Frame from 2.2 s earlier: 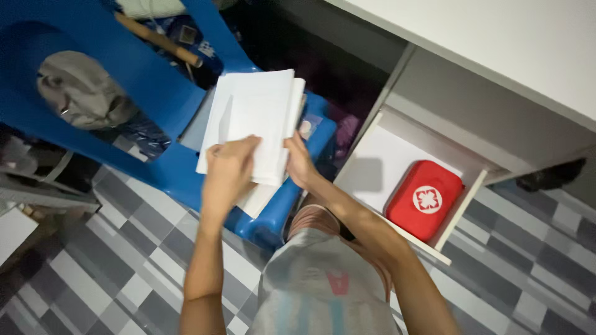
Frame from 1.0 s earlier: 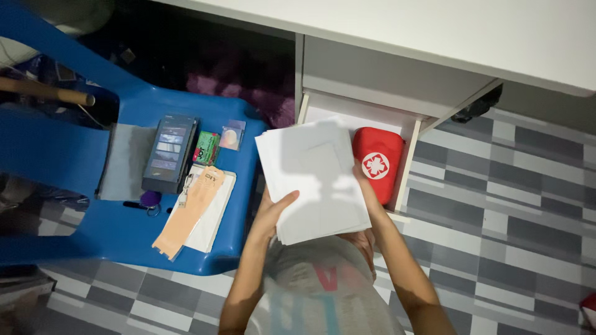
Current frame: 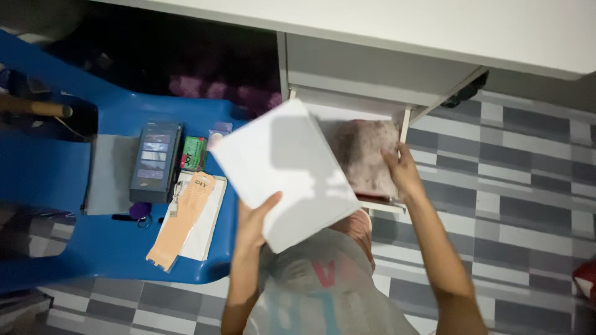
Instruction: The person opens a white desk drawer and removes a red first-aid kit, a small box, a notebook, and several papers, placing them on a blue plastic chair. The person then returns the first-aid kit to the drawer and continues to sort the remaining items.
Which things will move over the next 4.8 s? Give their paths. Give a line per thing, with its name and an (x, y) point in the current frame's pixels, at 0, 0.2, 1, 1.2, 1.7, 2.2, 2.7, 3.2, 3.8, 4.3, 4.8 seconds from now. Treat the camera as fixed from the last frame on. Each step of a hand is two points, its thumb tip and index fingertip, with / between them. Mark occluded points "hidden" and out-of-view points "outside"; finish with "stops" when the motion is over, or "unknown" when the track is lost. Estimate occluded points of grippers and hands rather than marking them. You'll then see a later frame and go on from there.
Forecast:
stack of white papers: (284, 174) (248, 170) (249, 168) (241, 170) (237, 170) (280, 175) (300, 184) (305, 185) (251, 198) stops
brown patterned notebook: (367, 158) (348, 145) (316, 136) (315, 141) (310, 149) (333, 135) (333, 135) (333, 135) (333, 135) hidden hidden
white booklet with yellow mark: hidden hidden hidden hidden hidden hidden (340, 175) (374, 160) (334, 145) (313, 147) (320, 148)
left hand: (280, 196)/(268, 175) (244, 198)/(226, 177) (247, 196)/(227, 172) (240, 195)/(223, 176) (237, 195)/(220, 174) (272, 199)/(259, 175) (288, 204)/(279, 182) (292, 201)/(292, 183) (246, 221)/(257, 197) stops
right hand: (384, 154)/(394, 145) (362, 146)/(372, 127) (324, 145)/(333, 126) (335, 145)/(333, 131) (316, 149)/(308, 119) (331, 153)/(316, 148) (326, 194)/(325, 159) (386, 160)/(393, 138) (345, 146)/(354, 125) (325, 150)/(343, 130) (339, 150)/(353, 154)

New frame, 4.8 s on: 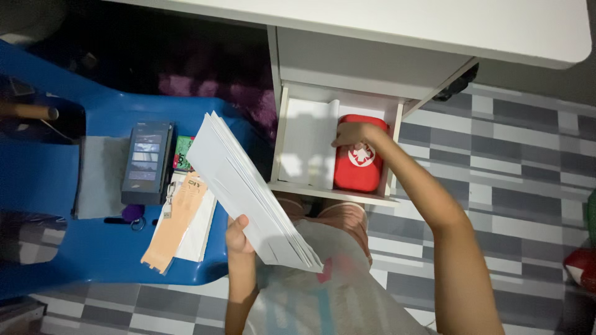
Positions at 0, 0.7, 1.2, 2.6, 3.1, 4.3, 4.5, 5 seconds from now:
stack of white papers: (250, 194) (251, 195) (253, 197) (270, 183) (275, 172) (218, 180) (232, 178) (272, 180)
red first-aid kit: (360, 154) (362, 154) (364, 155) (383, 158) (380, 152) stops
white envelope with sheets: hidden hidden hidden hidden hidden (332, 144) (335, 139) (326, 157)
left hand: (245, 217)/(255, 192) (247, 218)/(255, 192) (248, 220)/(256, 194) (264, 211)/(261, 185) (277, 195)/(255, 175) (228, 206)/(189, 189) (241, 205)/(211, 183) (268, 195)/(250, 178)
right hand: (334, 147)/(348, 150) (352, 148)/(354, 119) (362, 148)/(350, 120) (365, 147)/(376, 117) (337, 162)/(333, 133) (337, 141)/(340, 126) (341, 140)/(339, 120) (328, 155)/(330, 139)

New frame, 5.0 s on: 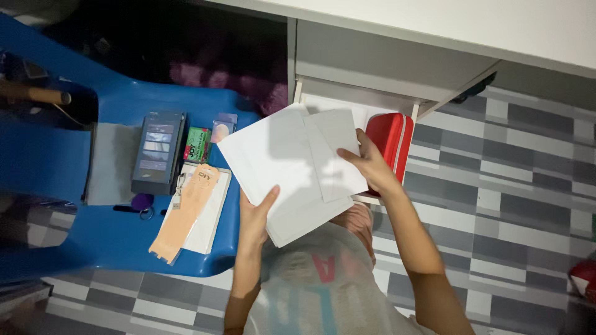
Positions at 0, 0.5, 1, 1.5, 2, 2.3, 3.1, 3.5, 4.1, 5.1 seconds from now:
stack of white papers: (281, 175) (287, 175) (287, 177) (288, 178) (274, 170) (278, 170) (284, 177) (284, 175) (288, 177) (79, 245)
white envelope with sheets: (336, 154) (330, 158) (325, 166) (330, 170) (344, 159) (349, 159) (348, 166) (388, 165) (435, 168) (212, 133)
left hand: (277, 189)/(259, 172) (288, 190)/(267, 170) (288, 190)/(266, 171) (289, 190)/(267, 170) (279, 187)/(259, 170) (284, 190)/(265, 171) (274, 185)/(263, 168) (273, 186)/(259, 168) (269, 187)/(252, 170) (98, 293)/(72, 297)
right hand: (339, 153)/(341, 137) (325, 163)/(336, 145) (334, 160)/(344, 143) (333, 170)/(337, 156) (363, 158)/(366, 144) (365, 160)/(368, 149) (360, 167)/(362, 160) (401, 166)/(400, 147) (435, 172)/(432, 157) (243, 121)/(259, 75)

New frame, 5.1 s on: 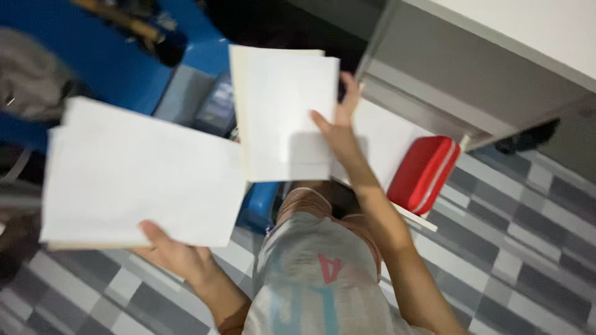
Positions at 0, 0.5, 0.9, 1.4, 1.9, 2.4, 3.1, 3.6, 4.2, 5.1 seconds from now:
stack of white papers: (142, 177) (198, 179) (313, 158) (370, 172) (369, 186) (378, 193) (356, 185) (353, 178) (360, 178) (374, 184)
white envelope with sheets: (286, 114) (230, 107) (247, 127) stops
clear floral sticker sheet: hidden hidden (244, 147) (318, 131) (323, 153) (316, 129) (305, 94) (301, 102) stops
beige picture card: hidden hidden hidden hidden hidden hidden hidden hidden (312, 138) (327, 150)
left hand: (148, 223)/(120, 221) (185, 211)/(161, 201) (292, 175)/(270, 153) (319, 165)/(320, 149) (345, 176)/(340, 159) (354, 182)/(348, 160) (334, 171)/(329, 155) (325, 166)/(317, 149) (311, 158)/(321, 148) (336, 170)/(337, 156)
right hand: (310, 112)/(339, 74) (257, 105)/(261, 84) (348, 170)/(356, 141) (390, 182)/(396, 168) (392, 175)/(416, 150) (358, 166)/(351, 160) (319, 85)/(326, 84) (326, 89)/(337, 84) (388, 183)/(388, 170) (390, 194)/(395, 186)

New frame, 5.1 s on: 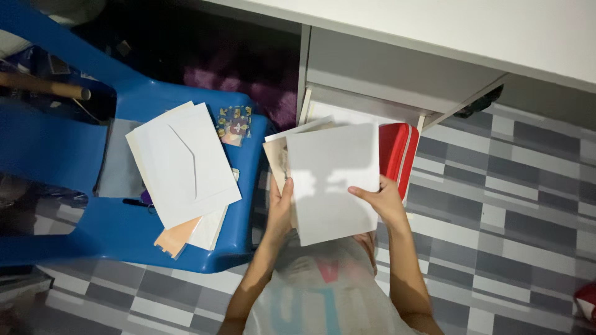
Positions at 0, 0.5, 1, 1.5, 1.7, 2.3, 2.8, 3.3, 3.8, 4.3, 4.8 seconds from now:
stack of white papers: (332, 183) (351, 193) (381, 189) (386, 189) (398, 189) (493, 198) (459, 197) (346, 169) (402, 163) (349, 176) (259, 145)
beige picture card: (277, 163) (289, 156) (314, 202) (337, 229) (340, 231) (319, 175) (326, 167) (343, 248) (332, 231) (335, 234) (314, 210)
left hand: (291, 181)/(290, 165) (294, 188)/(300, 177) (298, 203)/(285, 167) (327, 208)/(316, 196) (331, 206)/(327, 201) (268, 176)/(278, 174) (308, 206)/(314, 178) (314, 212)/(315, 208) (307, 198)/(314, 193) (320, 205)/(323, 195) (270, 196)/(254, 182)
right hand: (350, 189)/(354, 179) (366, 195)/(367, 187) (396, 192)/(396, 186) (400, 194)/(401, 191) (410, 193)/(411, 190) (492, 219)/(503, 216) (463, 207)/(472, 187) (371, 161)/(367, 145) (415, 179)/(423, 169) (365, 182)/(379, 162) (372, 148)/(371, 134)

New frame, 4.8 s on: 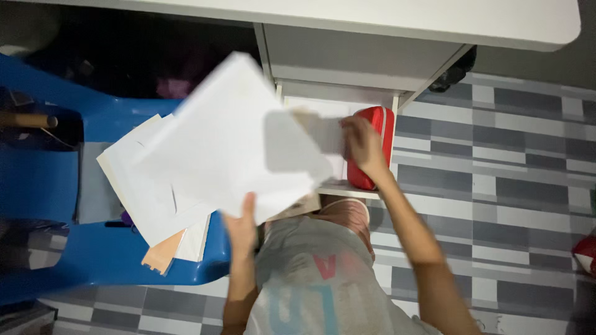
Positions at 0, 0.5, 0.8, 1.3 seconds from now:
stack of white papers: (233, 144) (164, 149) (174, 151) (183, 146)
white booklet with yellow mark: (321, 140) (310, 136) (303, 136) (300, 138)
beige picture card: (298, 203) (254, 193) (260, 196) (267, 197)
left hand: (251, 195)/(234, 183) (203, 200)/(188, 186) (207, 196)/(193, 183) (212, 194)/(199, 181)
right hand: (348, 133)/(346, 119) (322, 132)/(340, 112) (342, 121)/(346, 110) (327, 133)/(327, 134)

